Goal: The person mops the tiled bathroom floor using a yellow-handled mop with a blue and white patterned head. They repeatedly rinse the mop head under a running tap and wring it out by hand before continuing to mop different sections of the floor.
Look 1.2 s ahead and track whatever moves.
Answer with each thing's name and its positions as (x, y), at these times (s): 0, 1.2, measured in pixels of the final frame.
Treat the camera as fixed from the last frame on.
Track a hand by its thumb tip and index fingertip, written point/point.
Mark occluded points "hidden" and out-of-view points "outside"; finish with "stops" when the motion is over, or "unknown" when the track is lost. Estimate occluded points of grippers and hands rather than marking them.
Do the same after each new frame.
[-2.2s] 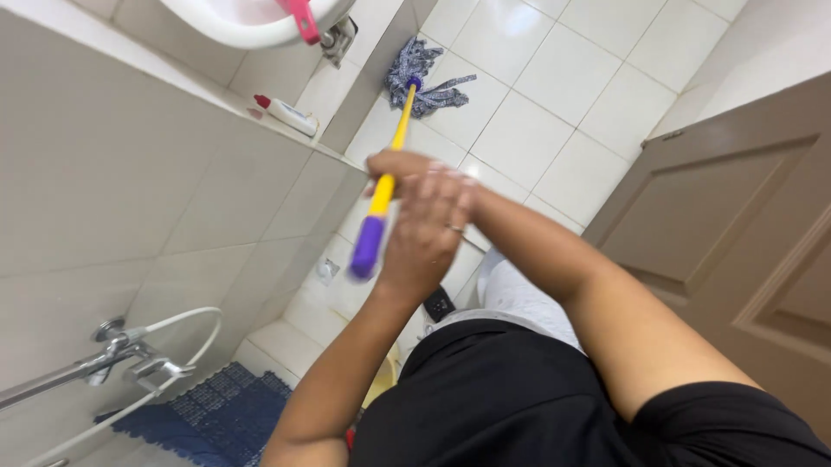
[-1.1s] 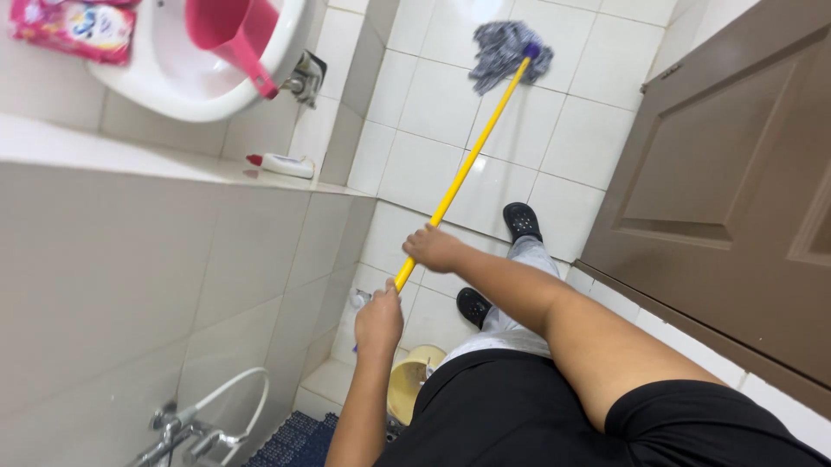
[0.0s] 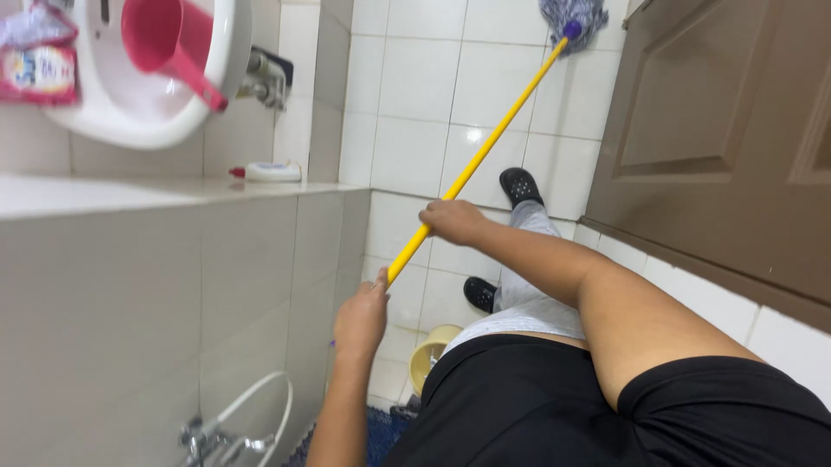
yellow-handled mop with blue and white head: (487, 147) (508, 129)
left hand: (385, 297)/(383, 269) (409, 249)/(415, 216)
right hand: (430, 232)/(431, 222) (464, 192)/(462, 187)

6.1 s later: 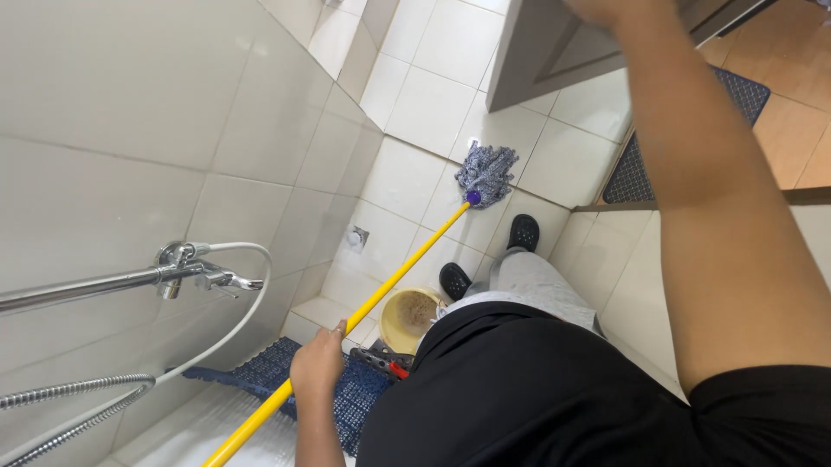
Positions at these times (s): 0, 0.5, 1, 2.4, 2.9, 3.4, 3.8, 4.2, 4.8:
yellow-handled mop with blue and white head: (390, 283) (409, 278) (453, 222) (468, 222) (480, 194) (419, 202) (453, 179) (493, 107) (521, 53)
left hand: (328, 347)/(342, 321) (344, 350)/(355, 325) (417, 251)/(428, 232) (438, 237)/(451, 215) (431, 233)/(441, 207) (377, 300)/(377, 264) (408, 259)/(412, 225) (451, 188)/(451, 154) (481, 144)/(480, 115)

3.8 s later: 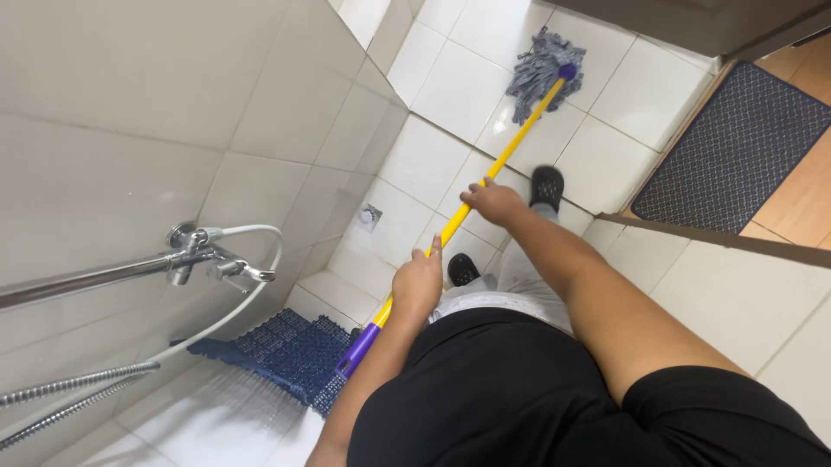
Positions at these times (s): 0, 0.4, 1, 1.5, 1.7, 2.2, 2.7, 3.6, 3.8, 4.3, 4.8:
yellow-handled mop with blue and white head: (483, 187) (537, 114) (577, 56) (552, 128) (570, 161) (475, 248) (389, 270) (570, 62) (593, 52) (632, 93) (582, 106)
left hand: (426, 269)/(433, 233) (481, 200)/(486, 163) (520, 156)/(523, 123) (485, 212)/(497, 181) (505, 220)/(519, 195) (411, 305)/(429, 276) (368, 315)/(366, 300) (528, 127)/(524, 86) (525, 118)/(532, 103) (573, 118)/(571, 96) (543, 144)/(527, 145)
right hand: (477, 205)/(465, 198) (526, 141)/(514, 138) (560, 103)/(545, 103) (531, 166)/(528, 156) (554, 181)/(552, 172) (469, 259)/(469, 247) (400, 262)/(402, 247) (524, 95)/(521, 100) (552, 108)/(553, 102) (576, 116)/(578, 103) (648, 71)/(646, 61)

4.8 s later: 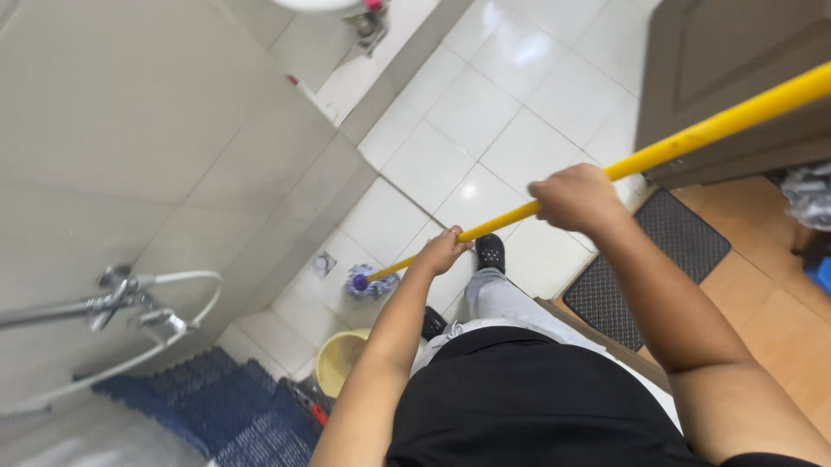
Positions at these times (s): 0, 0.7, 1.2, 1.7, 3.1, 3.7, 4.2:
yellow-handled mop with blue and white head: (500, 222) (458, 269) (444, 269) (388, 272) (333, 297) (326, 303) (322, 320)
chrome tap lever: (156, 335) (156, 335) (156, 335) (156, 335) (145, 315) (155, 321) (155, 321)
left hand: (471, 242)/(459, 239) (421, 291)/(406, 288) (425, 282)/(409, 283) (262, 321)/(287, 312) (235, 300)/(263, 297) (243, 315)/(259, 303) (241, 329)/(252, 316)
right hand: (542, 213)/(542, 205) (501, 260)/(502, 257) (479, 281)/(483, 265) (430, 283)/(448, 274) (183, 299)/(179, 285) (240, 290)/(250, 280) (226, 307)/(236, 280)

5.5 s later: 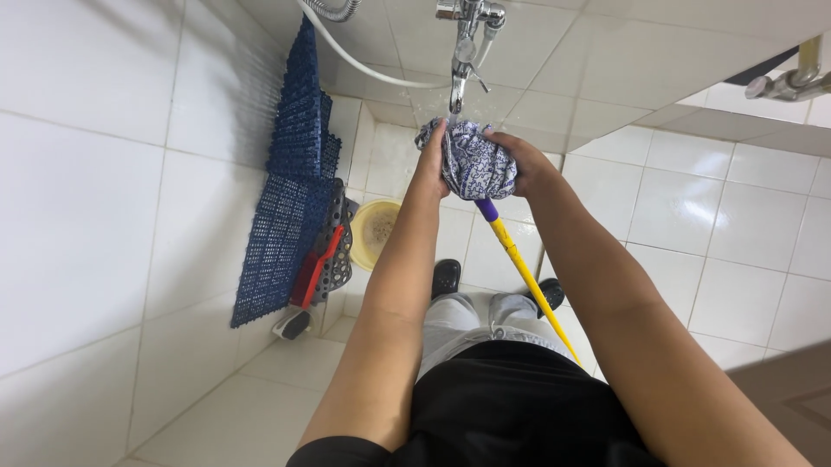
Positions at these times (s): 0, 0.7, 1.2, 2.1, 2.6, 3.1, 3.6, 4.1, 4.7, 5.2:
yellow-handled mop with blue and white head: (505, 240) (489, 245) (491, 240) (487, 239) (484, 235) (485, 237) (488, 234) (494, 234) (486, 232) (499, 233)
left hand: (441, 120)/(466, 127) (441, 116)/(430, 116) (416, 116)/(434, 119) (425, 117)/(431, 117) (400, 116)/(418, 111) (405, 131)/(399, 130) (440, 133)/(418, 125) (455, 134)/(428, 124) (432, 145)/(432, 134) (445, 131)/(450, 126)
right hand: (486, 132)/(479, 138) (477, 125)/(461, 129) (477, 115)/(473, 102) (460, 115)/(453, 119) (470, 107)/(454, 119) (482, 116)/(477, 112) (474, 119)/(480, 107) (473, 122)/(473, 119) (461, 115)/(457, 115) (484, 118)/(471, 123)

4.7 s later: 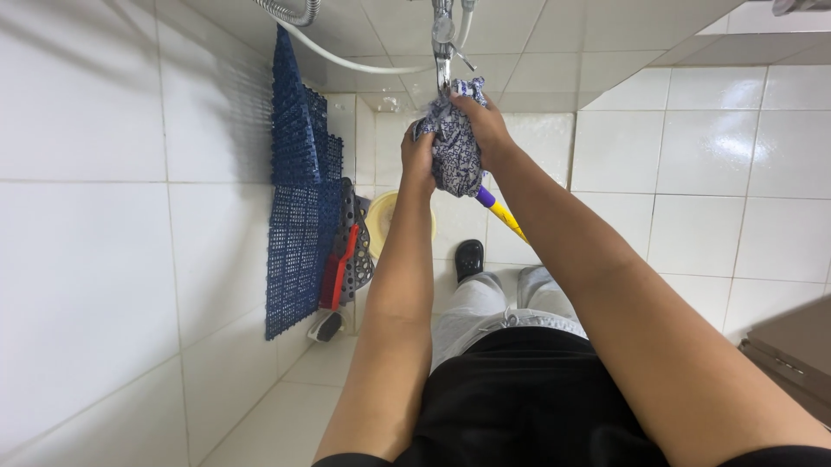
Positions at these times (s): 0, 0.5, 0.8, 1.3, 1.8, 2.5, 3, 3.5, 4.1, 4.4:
yellow-handled mop with blue and white head: (500, 211) (514, 210) (567, 191) (639, 161) (534, 178) (495, 196) (625, 149) (631, 135) (489, 198) (476, 198)
left hand: (431, 129)/(430, 117) (442, 112)/(447, 105) (531, 72)/(512, 53) outside (466, 79)/(463, 72) (426, 110)/(423, 110) outside outside (422, 110)/(417, 103) (410, 116)/(412, 113)
right hand: (454, 94)/(451, 94) (480, 92)/(467, 100) (562, 41)/(545, 48) outside (505, 40)/(499, 45) (454, 87)/(456, 88) outside outside (439, 100)/(440, 90) (421, 113)/(438, 99)

